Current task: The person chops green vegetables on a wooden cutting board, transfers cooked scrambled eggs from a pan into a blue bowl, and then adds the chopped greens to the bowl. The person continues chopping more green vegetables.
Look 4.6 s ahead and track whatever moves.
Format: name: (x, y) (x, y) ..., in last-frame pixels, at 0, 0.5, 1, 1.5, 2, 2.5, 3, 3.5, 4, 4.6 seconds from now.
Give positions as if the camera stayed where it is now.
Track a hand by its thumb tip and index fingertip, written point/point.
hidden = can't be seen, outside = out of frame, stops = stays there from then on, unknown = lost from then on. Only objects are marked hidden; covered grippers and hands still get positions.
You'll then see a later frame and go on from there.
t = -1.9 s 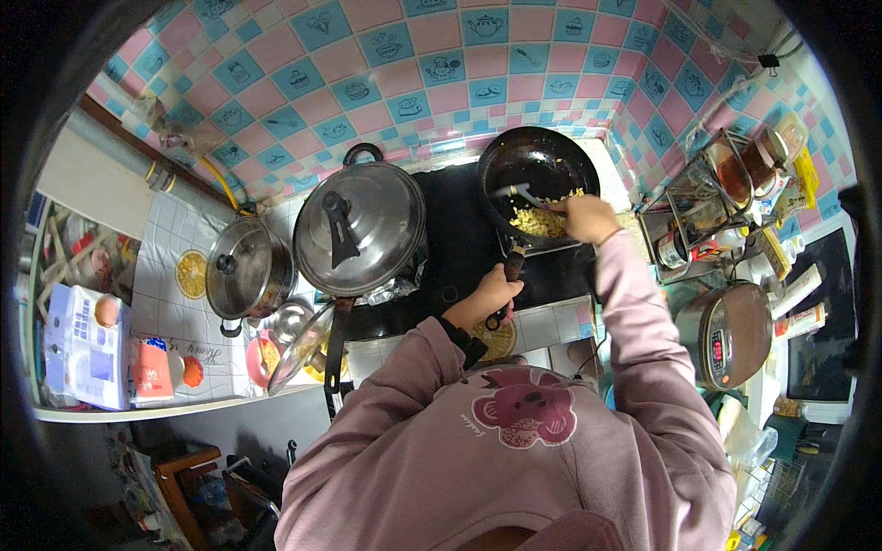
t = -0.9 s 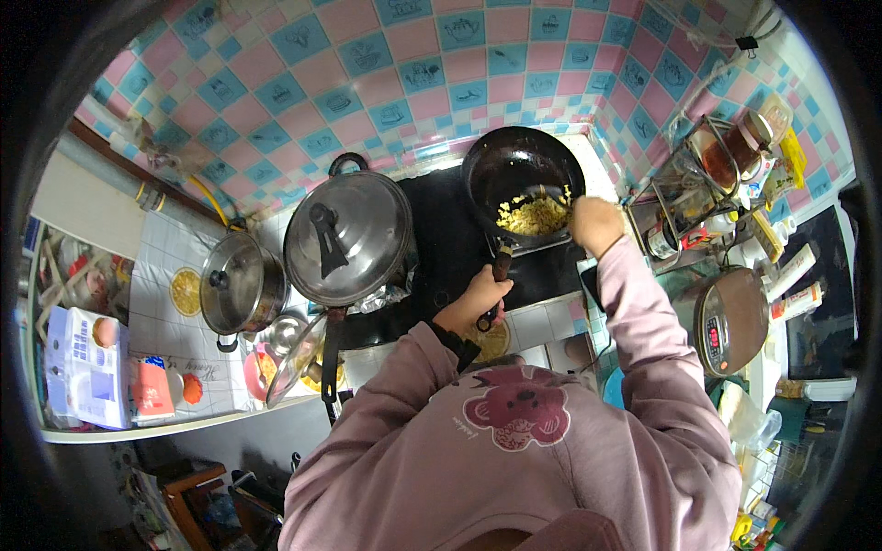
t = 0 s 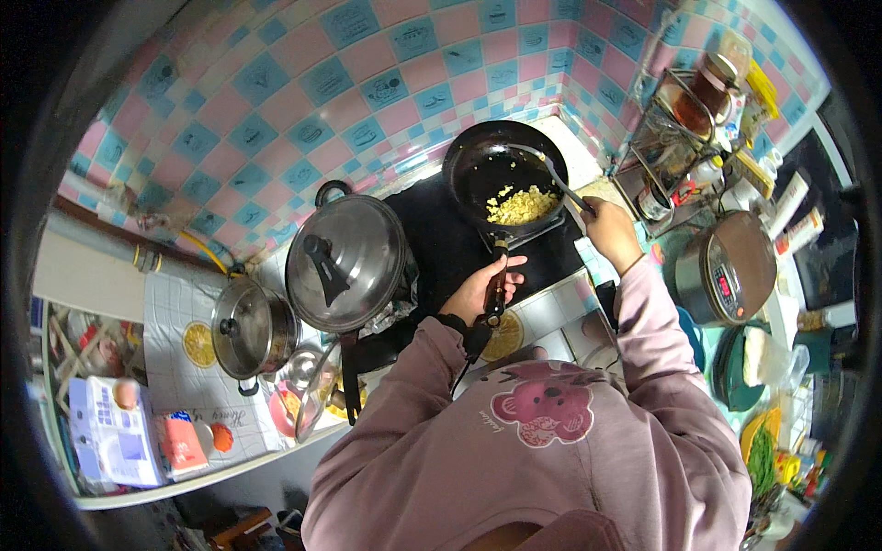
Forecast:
black wok with dark handle: (504, 176) (538, 179) (668, 245) (680, 313) (673, 320) (679, 331) (681, 328) (677, 325) (682, 325) (688, 313)
gray spatula: (551, 171) (603, 207) (658, 309) (664, 376) (672, 396) (669, 398) (678, 386) (689, 379) (684, 380) (691, 372)
scrambled eggs: (521, 207) (541, 218) (654, 295) (668, 344) (669, 365) (676, 376) (676, 390) (673, 391) (675, 393) (680, 396)
left hand: (507, 260)/(518, 263) (518, 310)/(517, 299) (574, 390)/(572, 376) (590, 424)/(596, 409) (586, 429)/(592, 413) (585, 426)/(590, 412) (581, 421)/(585, 410) (575, 418)/(579, 405) (580, 414)/(585, 399) (588, 418)/(594, 403)
right hand: (587, 213)/(586, 202) (633, 275)/(642, 257) (691, 377)/(697, 355) (671, 432)/(679, 417) (683, 439)/(688, 430) (680, 440)/(685, 430) (677, 427)/(682, 414) (687, 412)/(689, 398) (688, 410)/(688, 396) (694, 406)/(694, 391)

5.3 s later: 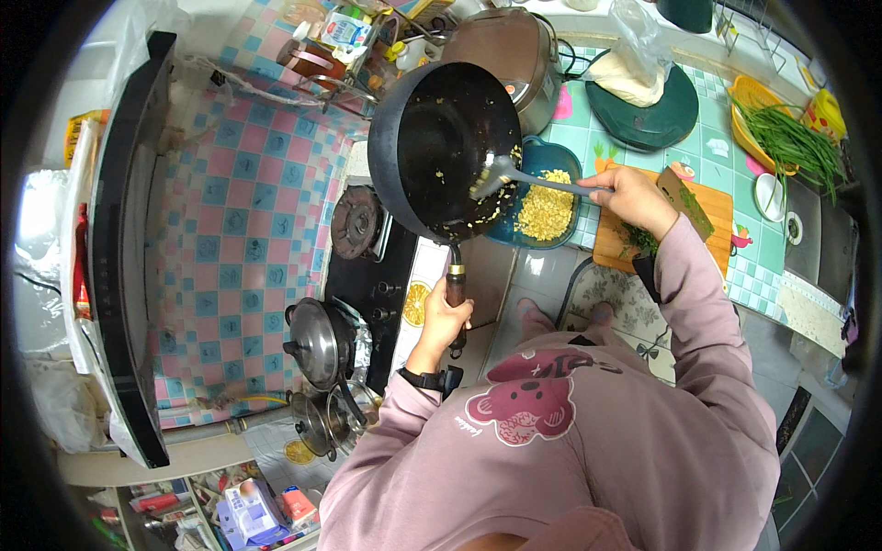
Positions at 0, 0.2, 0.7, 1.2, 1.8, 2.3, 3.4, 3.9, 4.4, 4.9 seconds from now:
black wok with dark handle: (445, 152) (450, 149) (471, 151) (486, 161) (469, 164) (443, 164) (472, 165) (454, 170) (360, 203) (333, 217)
gray spatula: (526, 179) (502, 183) (541, 170) (556, 180) (505, 160) (538, 181) (510, 173) (535, 188) (567, 154) (548, 159)
left hand: (473, 300)/(464, 285) (473, 299)/(464, 284) (463, 300)/(450, 288) (466, 305)/(455, 293) (468, 312)/(456, 300) (463, 315)/(454, 305) (458, 315)/(447, 299) (459, 315)/(446, 301) (401, 291)/(400, 290) (369, 254)/(369, 256)
right hand: (593, 199)/(582, 185) (569, 209)/(560, 195) (606, 169)/(593, 158) (611, 190)/(601, 181) (579, 183)/(565, 165) (600, 199)/(593, 186) (565, 177)/(562, 168) (585, 185)/(584, 175) (624, 201)/(633, 202) (595, 215)/(604, 218)

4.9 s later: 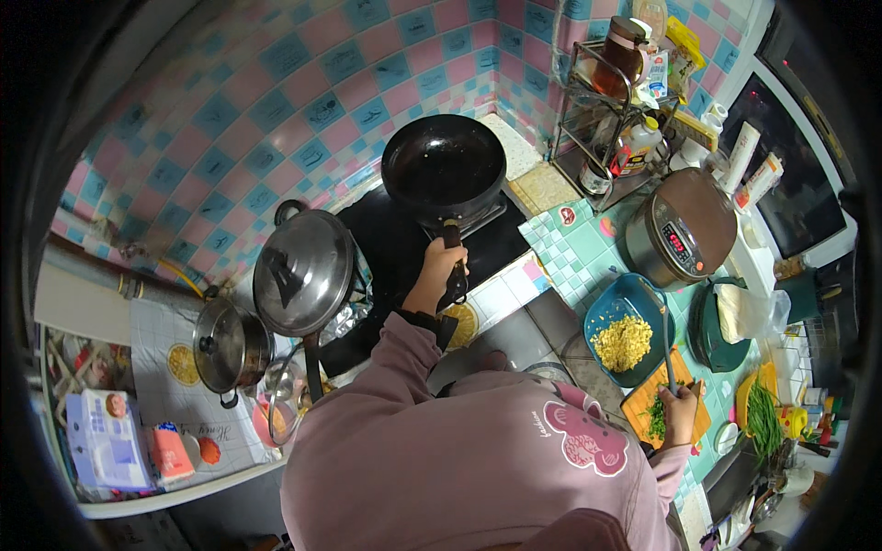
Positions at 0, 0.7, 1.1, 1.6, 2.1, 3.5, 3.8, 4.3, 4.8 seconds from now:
gray spatula: (666, 324) (662, 325) (659, 356) (653, 359) (655, 354) (669, 368) (669, 374) (657, 383) (653, 388)
left hand: (465, 249)/(461, 249) (513, 248)/(509, 207) (560, 314)/(584, 282) (554, 323)/(572, 300) (583, 327)/(598, 309) (641, 333)/(641, 330) (631, 309)/(639, 307) (629, 323)/(641, 327) (621, 328)/(641, 332)
right hand: (662, 387)/(665, 393) (663, 386)/(657, 398) (654, 403)/(649, 414) (648, 411)/(657, 403) (652, 422)/(666, 407) (657, 434)/(665, 425) (658, 439)/(672, 428) (653, 452)/(668, 441) (650, 453)/(665, 441)

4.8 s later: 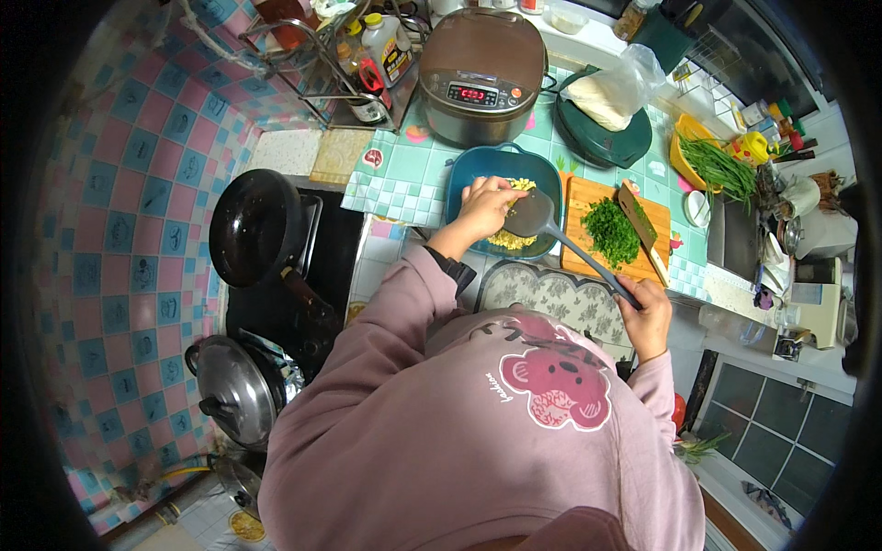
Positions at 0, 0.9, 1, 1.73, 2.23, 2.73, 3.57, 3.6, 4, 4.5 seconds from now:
gray spatula: (565, 241) (582, 226) (581, 225) (574, 236) (342, 194) (276, 237) stops
scrambled eggs: (511, 227) (511, 227) (511, 227) (511, 227) (511, 227) (511, 227) (511, 227) (511, 227) (509, 234) (513, 316)
blue square bowl: (504, 202) (504, 202) (504, 202) (504, 202) (504, 202) (504, 202) (488, 202) (486, 202) (476, 229) (505, 311)
cleaver with white handle: (639, 223) (639, 223) (639, 223) (639, 223) (639, 223) (639, 223) (628, 221) (628, 220) (640, 221) (658, 244)
left hand: (496, 208)/(518, 195) (482, 211)/(495, 198) (486, 213)/(507, 199) (501, 224)/(501, 206) (338, 232)/(300, 212) (303, 270)/(273, 250) (457, 237)/(436, 230) (458, 242)/(445, 235) (454, 285)/(452, 274) (479, 351)/(478, 344)
right hand: (618, 298)/(623, 278) (626, 281)/(619, 278) (626, 281)/(617, 280) (619, 285)/(615, 278) (407, 217)/(397, 206) (309, 235)/(324, 212) (650, 276)/(654, 260) (649, 276)/(652, 261) (653, 266)/(655, 264) (662, 285)/(667, 289)

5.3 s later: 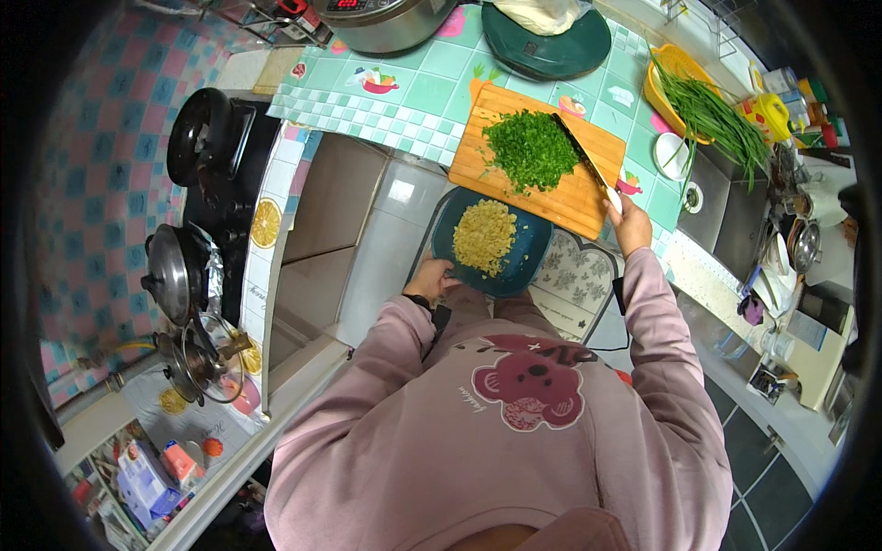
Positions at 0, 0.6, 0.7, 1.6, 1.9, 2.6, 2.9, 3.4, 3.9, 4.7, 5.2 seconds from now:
scrambled eggs: (484, 237) (489, 240) (490, 239) (475, 239) (471, 239) (450, 244) (446, 244) (431, 236) hidden hidden hidden
blue square bowl: (492, 241) (499, 244) (499, 243) (493, 241) (492, 241) (475, 233) (472, 230) (464, 226) (449, 220) (443, 216) (439, 216)
cleaver with white handle: (582, 156) (567, 207) (563, 220) (563, 152) (555, 197) (543, 124) (532, 164) (521, 203) (495, 189) (465, 213) (429, 151)
chopped green chives: (531, 149) (527, 157) (526, 161) (517, 157) (510, 163) (480, 226) (474, 226) (465, 227) (451, 224) (444, 222) (435, 222)
left hand: (451, 265)/(451, 247) (457, 263)/(452, 239) (457, 261)/(453, 237) (449, 260)/(444, 236) (449, 259)/(446, 238) (436, 255)/(432, 234) (434, 255)/(428, 235) (427, 251)/(421, 232) (414, 245)/(408, 228) (412, 245)/(405, 226) (414, 239)/(408, 220)
right hand: (606, 202)/(613, 194) (581, 261)/(589, 256) (577, 273)/(584, 267) (593, 200)/(600, 192) (584, 245)/(590, 236) (578, 164)/(588, 159) (573, 206)/(578, 197) (562, 244)/(568, 230) (541, 226)/(546, 214) (513, 250)/(517, 233) (473, 154)/(478, 152)

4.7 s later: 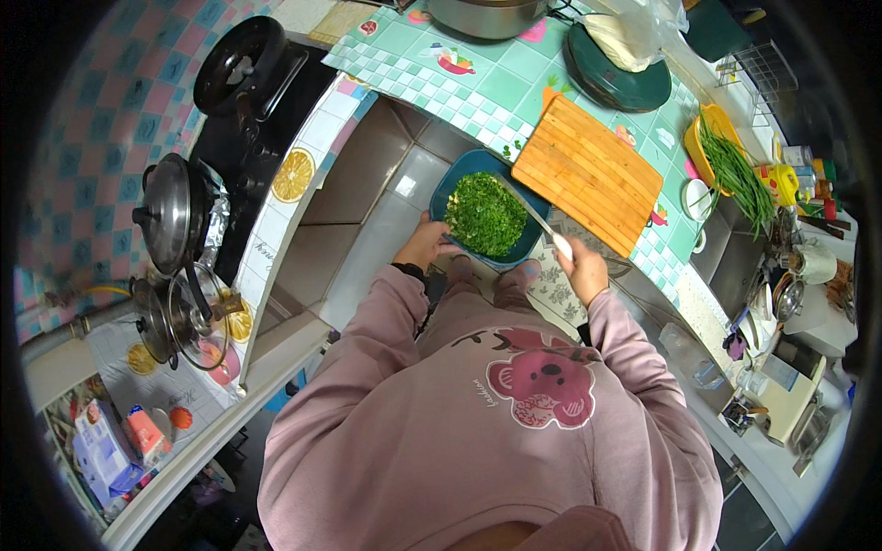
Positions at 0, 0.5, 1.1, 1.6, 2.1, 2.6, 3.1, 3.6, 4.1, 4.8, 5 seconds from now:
blue square bowl: (489, 208) (486, 207) (481, 205) (440, 208) (455, 89) stops
cleaver with white handle: (526, 208) (524, 141) (461, 208) (596, 178) (636, 200) (633, 183) (618, 179) stops
chopped green chives: (488, 214) (480, 212) (478, 208) (442, 214) (455, 96) (466, 91) stops
bunch of long green chives: (737, 175) (737, 175) (737, 175) (737, 175) (737, 175) (737, 175) (737, 175) (738, 177) (724, 173) (717, 171) (714, 172)
left hand: (447, 230)/(439, 211) (452, 225)/(445, 205) (454, 224)/(445, 201) (397, 236)/(396, 216) (434, 131)/(438, 131) (518, 158)/(521, 162) (559, 150)/(563, 153) (576, 138)/(577, 139) (571, 155)/(572, 154) stops
right hand: (557, 253)/(563, 238) (559, 156)/(559, 155) (505, 224)/(502, 220) (625, 233)/(623, 229) (644, 256)/(644, 248) (635, 243)/(639, 218) (614, 247)/(616, 222) (716, 195)/(721, 189) (729, 169)/(726, 160) (708, 180)/(715, 140) (711, 174)/(714, 154)

